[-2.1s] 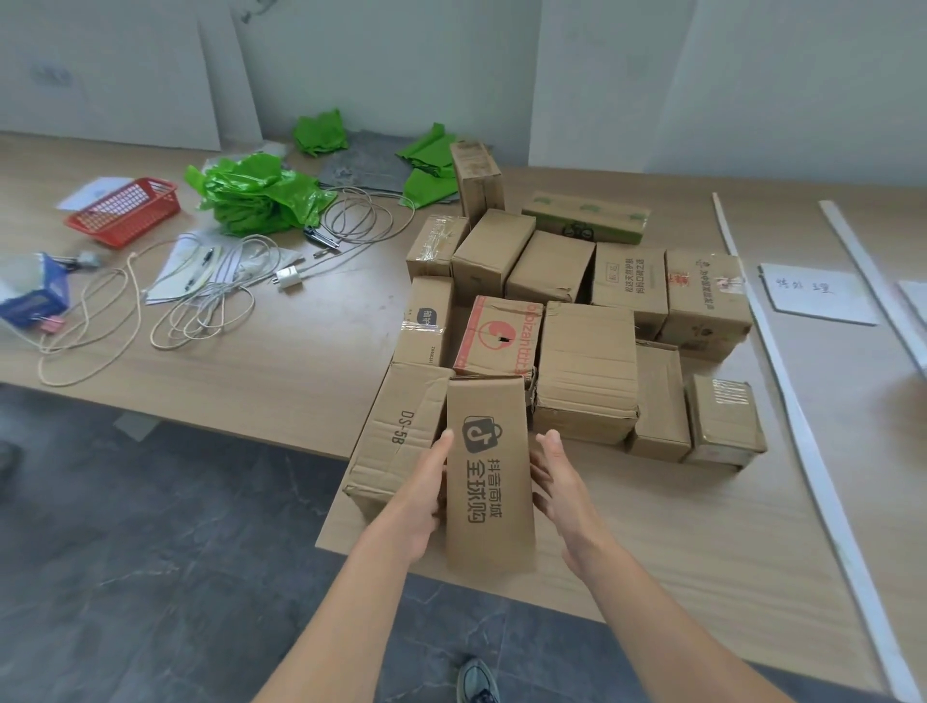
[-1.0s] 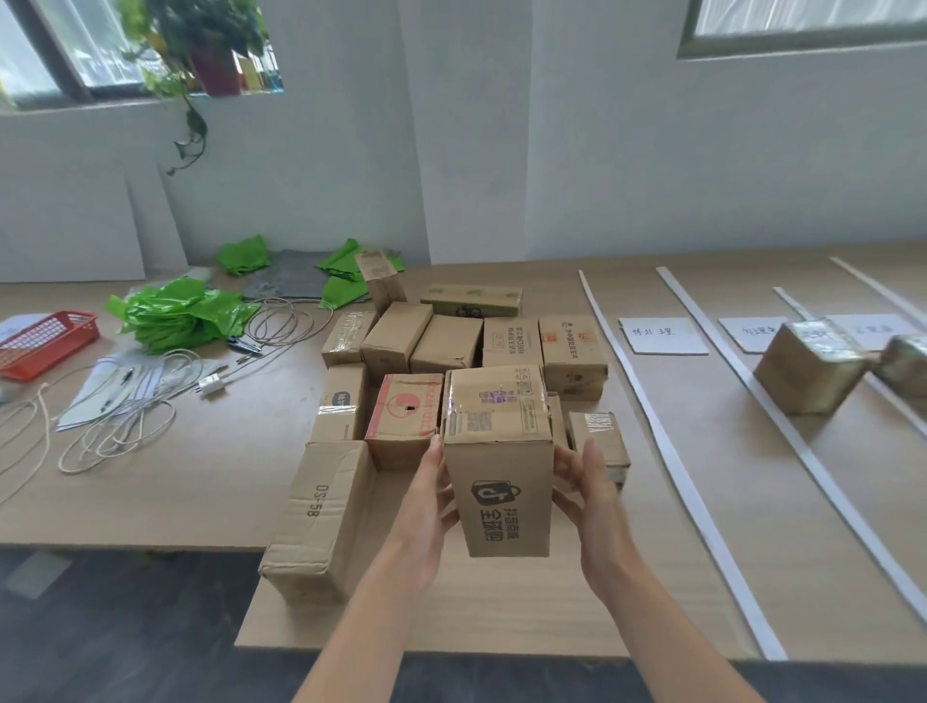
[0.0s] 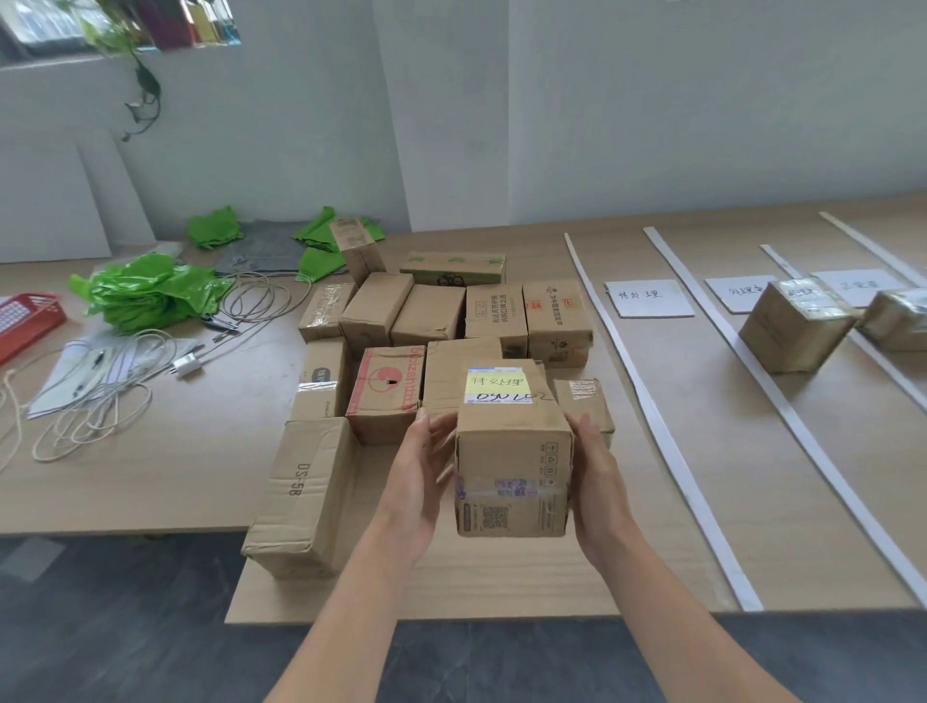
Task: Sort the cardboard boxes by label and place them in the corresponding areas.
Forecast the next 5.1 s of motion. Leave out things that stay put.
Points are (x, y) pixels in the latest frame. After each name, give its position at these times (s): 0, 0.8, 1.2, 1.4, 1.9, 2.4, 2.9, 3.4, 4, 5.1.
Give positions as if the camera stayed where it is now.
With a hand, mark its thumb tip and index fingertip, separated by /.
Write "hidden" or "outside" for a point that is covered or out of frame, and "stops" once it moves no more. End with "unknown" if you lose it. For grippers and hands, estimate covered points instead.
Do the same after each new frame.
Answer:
tall cardboard box with black logo and yellow note: (511, 449) (551, 437) (653, 440) (688, 432) (716, 360) (691, 338) (671, 346) stops
left hand: (426, 412)/(467, 417) (501, 410)/(545, 404) (625, 408)/(679, 405) (666, 393)/(708, 396) (683, 326)/(710, 328) (671, 304)/(696, 316) (655, 324)/(683, 327) (657, 312)/(646, 326) (567, 342)/(574, 347) (263, 446)/(254, 460)
right hand: (585, 409)/(538, 406) (636, 421)/(583, 408) (758, 425)/(696, 410) (795, 403)/(726, 400) (802, 320)/(742, 329) (750, 295)/(707, 310) (727, 317)/(690, 325) (746, 300)/(716, 313) (641, 314)/(605, 324) (355, 417)/(350, 429)

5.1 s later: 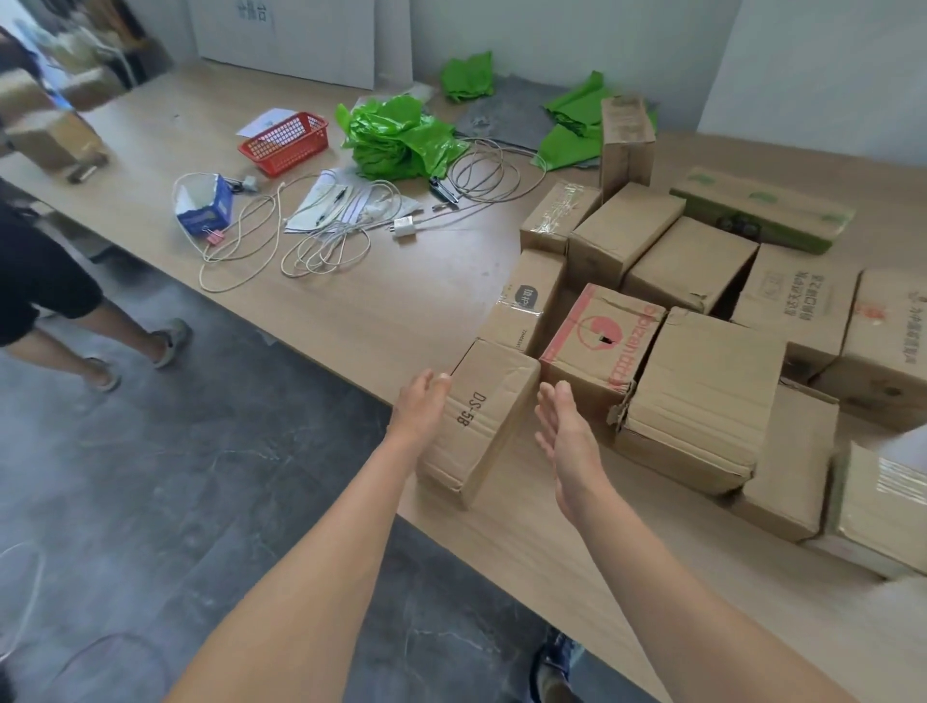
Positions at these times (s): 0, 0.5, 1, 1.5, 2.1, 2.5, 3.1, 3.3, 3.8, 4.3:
DS-58 cardboard box with green note: (478, 416) (479, 421) (486, 410) (514, 390) (558, 390) (561, 411) (566, 403) (579, 412) (747, 530) outside
left hand: (452, 369)/(437, 372) (459, 357)/(445, 393) (418, 354)/(453, 389) (442, 341)/(484, 349) (483, 336)/(525, 350) (480, 329)/(522, 349) (491, 341)/(542, 351) (508, 360)/(562, 361) (685, 456)/(765, 485) outside
right hand: (559, 385)/(543, 386) (535, 386)/(524, 405) (544, 385)/(518, 386) (590, 393)/(546, 367) (654, 410)/(594, 387) (665, 410)/(605, 386) (663, 419)/(608, 389) (670, 436)/(615, 401) outside/(842, 542) unknown

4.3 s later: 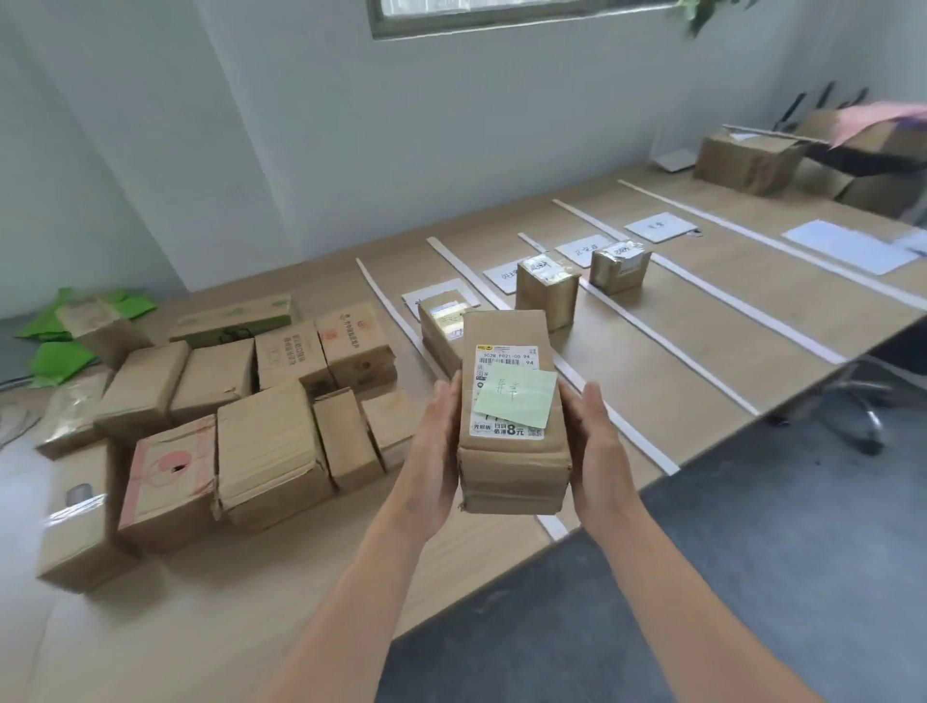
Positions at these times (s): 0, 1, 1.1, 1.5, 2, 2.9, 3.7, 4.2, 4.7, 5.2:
DS-58 cardboard box with green note: (513, 412) (772, 285) (784, 277) (848, 249) (871, 231) (736, 232) (719, 240) stops
left hand: (452, 379)/(497, 366) (739, 241)/(778, 236) (755, 233)/(794, 230) (838, 207)/(866, 205) (866, 194)/(861, 201) (731, 213)/(743, 214) (713, 221)/(716, 224) (746, 183)/(712, 206) (817, 174)/(776, 195) (854, 227)/(808, 243)
right hand: (586, 387)/(537, 378) (846, 255)/(793, 257) (858, 247)/(806, 249) (915, 219)/(866, 223) outside/(886, 204) (761, 205)/(747, 214) (743, 213)/(728, 219) (793, 158)/(765, 171) (834, 156)/(805, 163) (859, 188)/(826, 199)

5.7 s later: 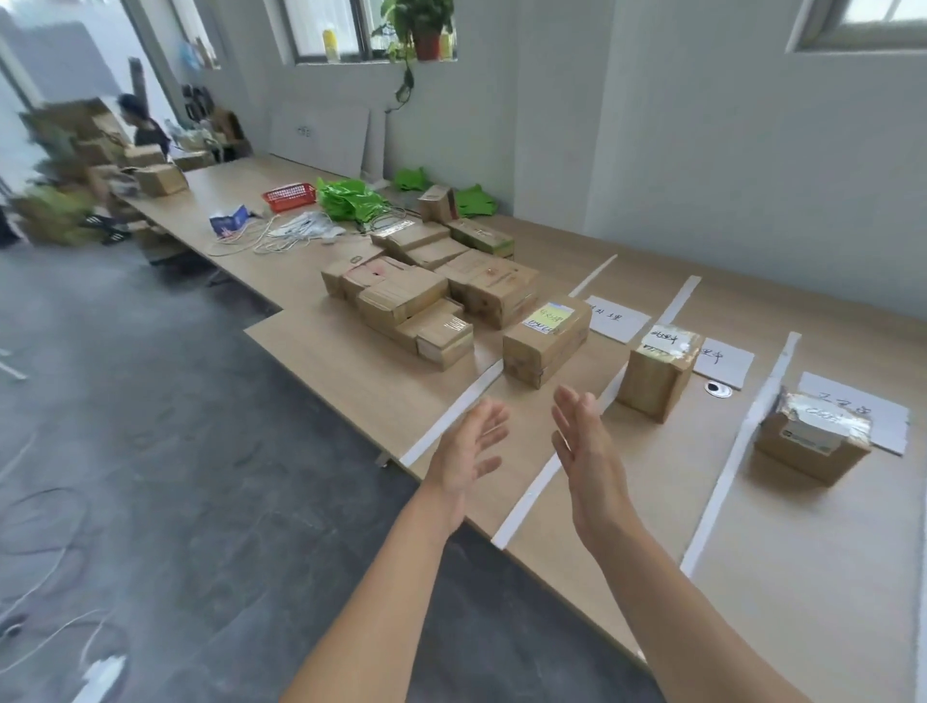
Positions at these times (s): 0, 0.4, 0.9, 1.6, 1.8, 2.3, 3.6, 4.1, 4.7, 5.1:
small cardboard box with white note: (445, 341) (445, 341) (445, 341) (445, 341) (445, 341) (452, 328) (471, 314) (477, 318) (561, 378) (668, 425)
left hand: (489, 400)/(508, 405) (418, 360)/(433, 364) (407, 312)/(419, 319) (439, 300)/(445, 311) (442, 291)/(449, 313) (437, 293)/(445, 303) (439, 275)/(454, 286) (447, 284)/(468, 284) (528, 334)/(563, 347) (637, 377)/(672, 394)
right hand: (585, 396)/(557, 385) (478, 340)/(472, 344) (469, 308)/(466, 312) (464, 305)/(472, 326) (470, 311)/(476, 333) (473, 306)/(455, 301) (487, 305)/(475, 304) (483, 307)/(476, 298) (580, 370)/(562, 353) (706, 425)/(685, 407)

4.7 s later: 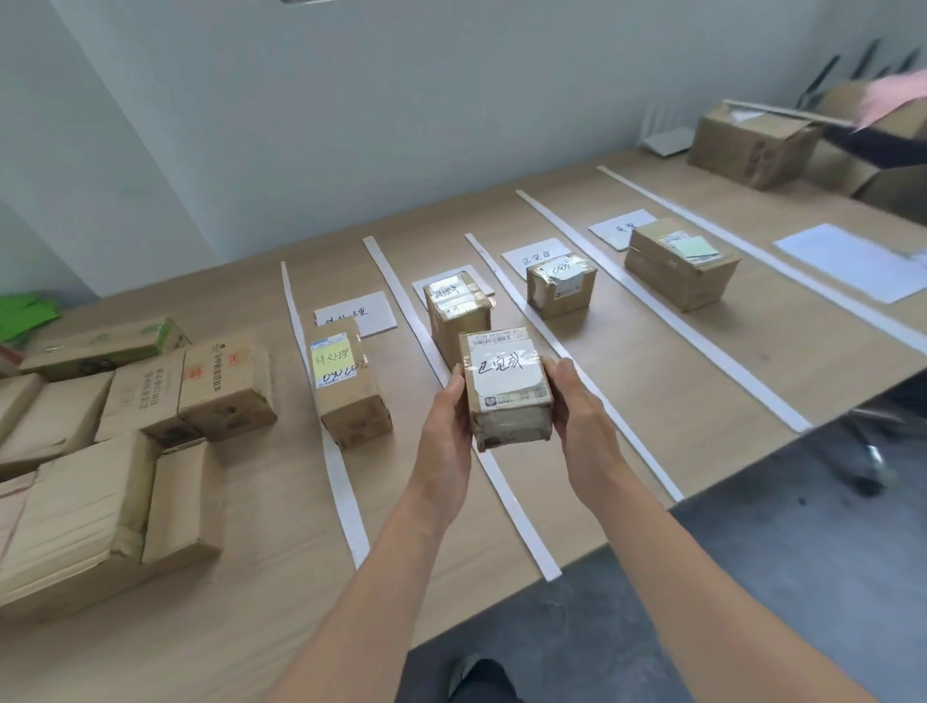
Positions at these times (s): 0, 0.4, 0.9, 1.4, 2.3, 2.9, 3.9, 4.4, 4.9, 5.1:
small cardboard box with white note: (507, 387) (586, 343) (629, 303) (640, 286) (608, 271) stops
left hand: (462, 378)/(499, 358) (562, 327)/(589, 317) (617, 285)/(621, 281) (633, 269)/(638, 271) (631, 246)/(599, 267) (629, 259)/(613, 265) (550, 333)/(534, 335) (358, 512)/(362, 499) (172, 544)/(192, 538) (150, 530)/(172, 538)
right hand: (559, 360)/(513, 362) (638, 316)/(601, 319) (672, 270)/(642, 279) (675, 263)/(660, 264) (636, 253)/(619, 261) (657, 230)/(641, 236) (593, 289)/(570, 287) (420, 432)/(392, 423) (246, 469)/(238, 458) (219, 474)/(213, 463)

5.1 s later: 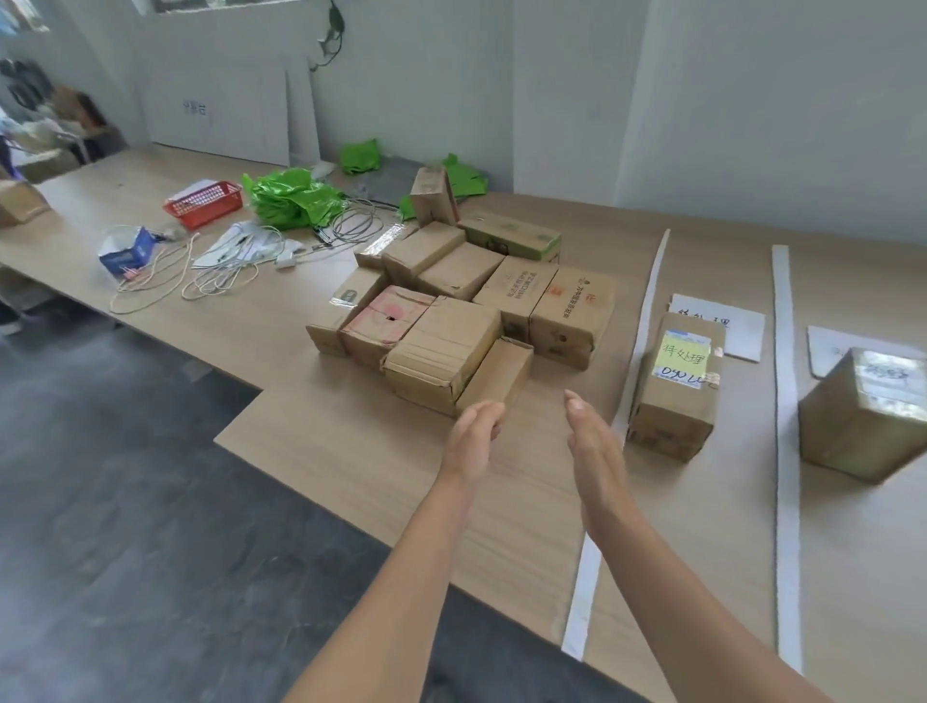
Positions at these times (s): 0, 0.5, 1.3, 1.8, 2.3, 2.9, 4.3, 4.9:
narrow plain cardboard box with white note: (495, 375) (495, 375) (505, 372) (543, 345) (568, 340) (563, 371) (775, 392) (762, 410)
left hand: (510, 406)/(511, 420) (489, 357)/(484, 360) (485, 335)/(501, 363) (500, 318)/(534, 333) (518, 313)/(554, 331) (524, 325)/(561, 341) (782, 357)/(758, 376) (764, 380)/(743, 398)
right hand: (571, 402)/(563, 387) (528, 364)/(535, 362) (529, 354)/(523, 364) (587, 337)/(552, 329) (634, 356)/(598, 343) (632, 364)/(597, 354) (827, 399)/(791, 392) (801, 412)/(762, 408)

